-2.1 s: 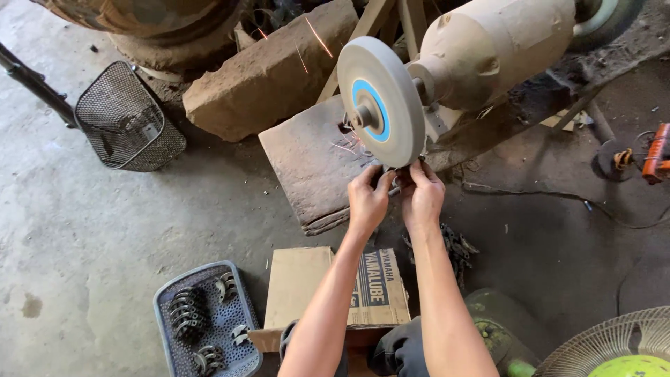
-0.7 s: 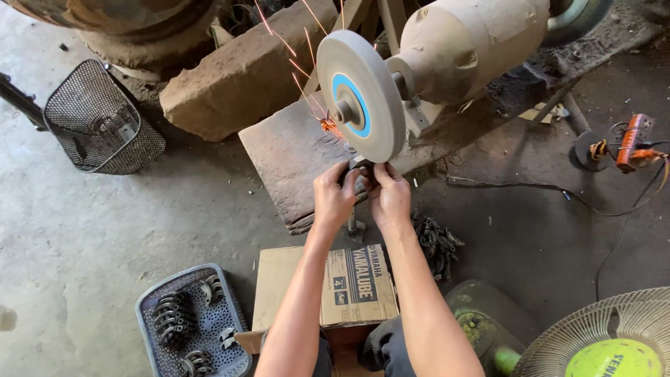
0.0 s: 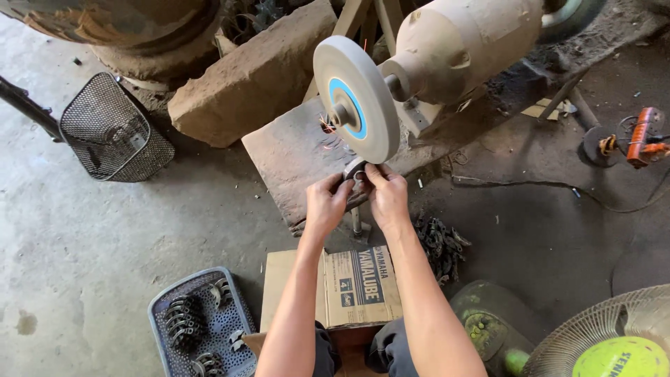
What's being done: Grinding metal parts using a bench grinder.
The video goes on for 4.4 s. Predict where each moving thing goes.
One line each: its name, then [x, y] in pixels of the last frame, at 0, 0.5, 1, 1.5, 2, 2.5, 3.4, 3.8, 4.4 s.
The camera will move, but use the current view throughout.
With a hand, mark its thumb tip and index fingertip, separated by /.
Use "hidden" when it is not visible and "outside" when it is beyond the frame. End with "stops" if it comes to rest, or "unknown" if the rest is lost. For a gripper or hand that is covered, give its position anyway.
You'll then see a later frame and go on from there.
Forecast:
curved metal brake shoe: [355, 168] [347, 164] [353, 164] [345, 167] [379, 169] [365, 169] [364, 168] [363, 165] [339, 183]
left hand: [349, 183]/[346, 180] [340, 180]/[337, 174] [346, 180]/[344, 175] [334, 181]/[332, 172] [365, 168]/[368, 171] [359, 178]/[363, 180] [355, 173]/[353, 158] [356, 170]/[354, 156] [329, 202]/[324, 189]
right hand: [370, 165]/[364, 160] [360, 164]/[354, 159] [367, 164]/[363, 159] [358, 171]/[352, 166] [391, 172]/[387, 171] [381, 166]/[377, 161] [386, 165]/[380, 161] [385, 161]/[379, 157] [352, 178]/[345, 175]

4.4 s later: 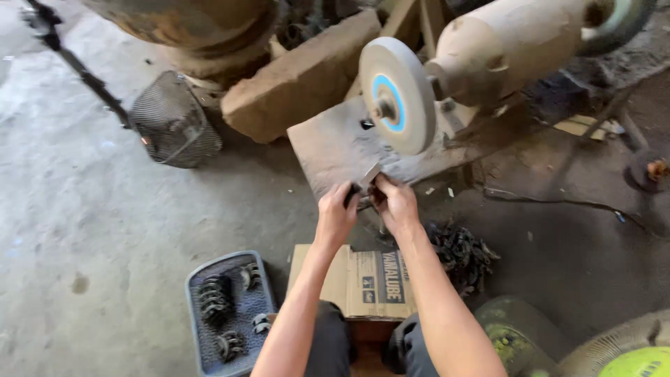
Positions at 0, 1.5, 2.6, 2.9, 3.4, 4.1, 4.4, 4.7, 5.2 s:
curved metal brake shoe: [366, 179] [250, 257] hidden hidden hidden hidden hidden hidden hidden
curved metal brake shoe: hidden hidden hidden hidden hidden [425, 206] [410, 189] [401, 171] [392, 171]
left hand: [356, 195]/[353, 183] [258, 266]/[254, 262] [428, 254]/[426, 237] [462, 251]/[461, 235] [447, 251]/[446, 232] [423, 219]/[416, 217] [408, 198]/[399, 193] [388, 180]/[387, 172] [383, 175]/[381, 170]
right hand: [379, 177]/[373, 173] [298, 238]/[299, 236] [434, 244]/[436, 244] [486, 260]/[488, 261] [471, 268]/[476, 273] [427, 229]/[422, 224] [418, 192]/[412, 187] [415, 172]/[410, 168] [411, 169]/[403, 165]

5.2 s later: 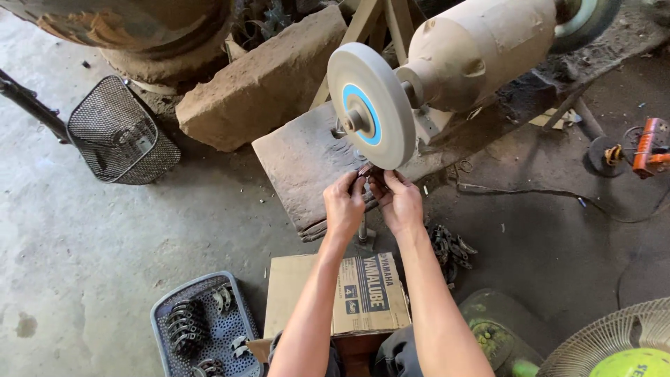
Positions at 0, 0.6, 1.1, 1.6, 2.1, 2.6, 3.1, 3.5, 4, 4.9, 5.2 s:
left hand: [361, 178]/[359, 173] [359, 180]/[358, 172] [363, 182]/[362, 174] [365, 182]/[363, 174] [361, 186]/[359, 178] [369, 188]/[367, 183] [359, 190]/[358, 183] [353, 190]/[351, 185] [360, 189]/[358, 182] [352, 190]/[351, 182] [352, 190]/[349, 180]
right hand: [389, 169]/[381, 165] [388, 169]/[378, 166] [392, 168]/[383, 162] [390, 168]/[382, 163] [386, 167]/[376, 164] [390, 168]/[382, 163] [379, 168]/[371, 166] [375, 169]/[367, 168] [384, 169]/[376, 164] [375, 170]/[367, 168] [374, 169]/[366, 168]

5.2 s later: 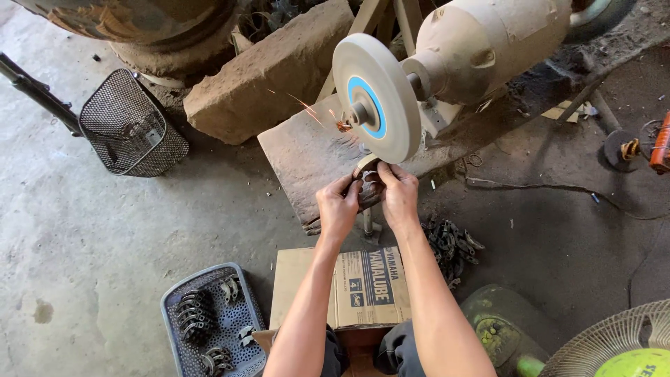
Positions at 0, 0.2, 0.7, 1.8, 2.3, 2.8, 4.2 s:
curved metal brake shoe: [366, 163] [366, 163] [368, 164] [393, 169] [394, 170] [390, 166] [396, 169]
left hand: [357, 183]/[355, 172] [356, 183]/[354, 172] [357, 182]/[356, 173] [381, 171]/[380, 169] [383, 169]/[384, 166] [382, 174]/[379, 170] [386, 171]/[386, 168]
right hand: [381, 162]/[373, 161] [380, 163]/[372, 161] [382, 164]/[375, 161] [412, 162]/[402, 160] [414, 158]/[403, 156] stops

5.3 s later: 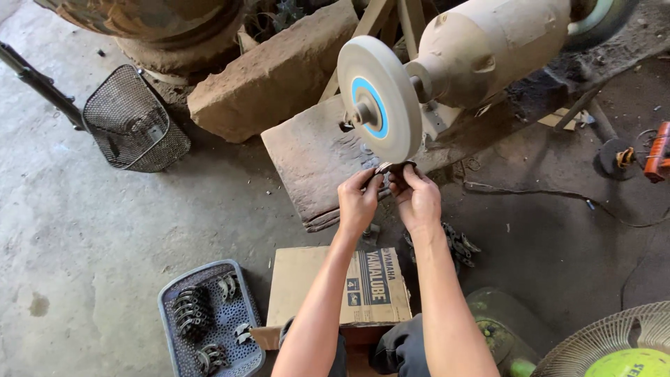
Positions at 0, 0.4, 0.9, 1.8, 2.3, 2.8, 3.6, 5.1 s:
curved metal brake shoe: [393, 168] [376, 168] [380, 169] [366, 165] [363, 161] [396, 164] [371, 170] [343, 189]
left hand: [379, 177]/[378, 169] [363, 181]/[361, 172] [366, 183]/[364, 176] [358, 182]/[359, 180] [351, 180]/[351, 173] [381, 165]/[384, 167] [365, 189]/[369, 191] [340, 214]/[341, 204]
right hand: [407, 165]/[400, 162] [394, 169]/[386, 165] [393, 171]/[387, 166] [380, 166]/[373, 162] [377, 165]/[370, 162] [413, 168]/[404, 166] [385, 166]/[376, 168] [357, 179]/[349, 181]

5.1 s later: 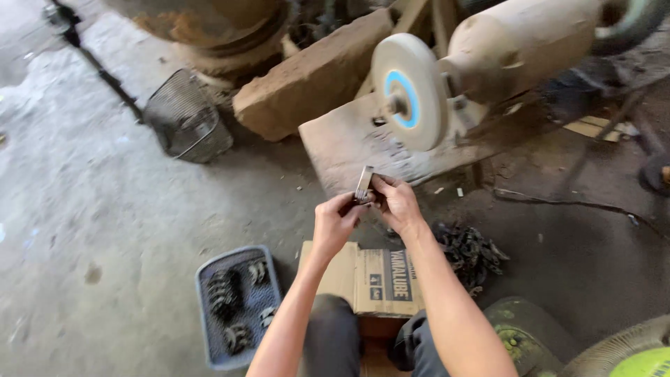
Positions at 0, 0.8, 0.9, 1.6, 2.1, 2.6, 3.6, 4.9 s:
curved metal brake shoe: [364, 183] [320, 226] [335, 218] [397, 164] [389, 160] [391, 159] [389, 166] [260, 282]
left hand: [361, 206]/[362, 197] [322, 251]/[326, 237] [327, 239]/[332, 233] [385, 177]/[383, 174] [379, 176]/[378, 170] [380, 175]/[379, 169] [375, 177]/[374, 169] [269, 291]/[265, 287]
right hand: [378, 175]/[371, 177] [330, 217]/[321, 215] [346, 214]/[338, 210] [412, 166]/[407, 162] [405, 162]/[399, 158] [406, 161]/[401, 156] [403, 169]/[398, 164] [275, 229]/[278, 225]

